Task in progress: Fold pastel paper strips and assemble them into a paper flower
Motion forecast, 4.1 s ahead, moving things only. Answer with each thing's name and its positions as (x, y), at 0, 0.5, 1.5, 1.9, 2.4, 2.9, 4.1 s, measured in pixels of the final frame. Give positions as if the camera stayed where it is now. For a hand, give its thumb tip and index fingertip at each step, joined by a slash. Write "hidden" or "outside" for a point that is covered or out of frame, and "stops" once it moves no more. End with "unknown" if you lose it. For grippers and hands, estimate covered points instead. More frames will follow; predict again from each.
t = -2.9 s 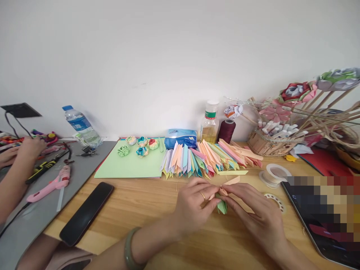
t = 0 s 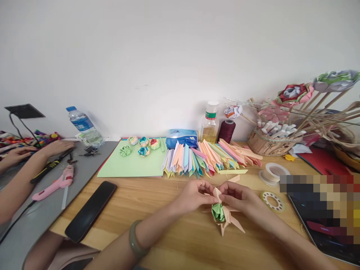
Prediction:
peach and green paper flower: (220, 212) (216, 212) (223, 211) (217, 186) (216, 187) stops
left hand: (225, 203)/(216, 195) (220, 202)/(213, 194) (220, 191)/(219, 190) (213, 191)/(218, 192) (209, 186)/(210, 188) (207, 184)/(207, 185) (205, 181)/(204, 182)
right hand: (218, 194)/(220, 199) (214, 196)/(217, 199) (225, 196)/(218, 196) (222, 197)/(222, 194) (221, 190)/(226, 200) (218, 190)/(226, 201) (227, 191)/(225, 196)

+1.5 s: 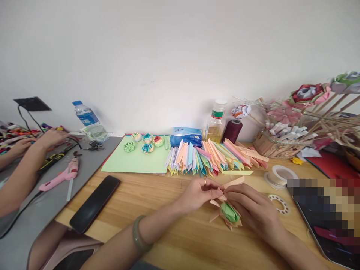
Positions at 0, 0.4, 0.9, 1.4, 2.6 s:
peach and green paper flower: (228, 211) (222, 186) (221, 187) stops
left hand: (226, 192)/(224, 190) (218, 191)/(223, 193) (215, 186)/(216, 188) (212, 183)/(213, 185) (211, 180)/(209, 182)
right hand: (230, 197)/(223, 196) (228, 198)/(227, 195) (226, 191)/(232, 200) (223, 191)/(231, 201) (233, 192)/(231, 196)

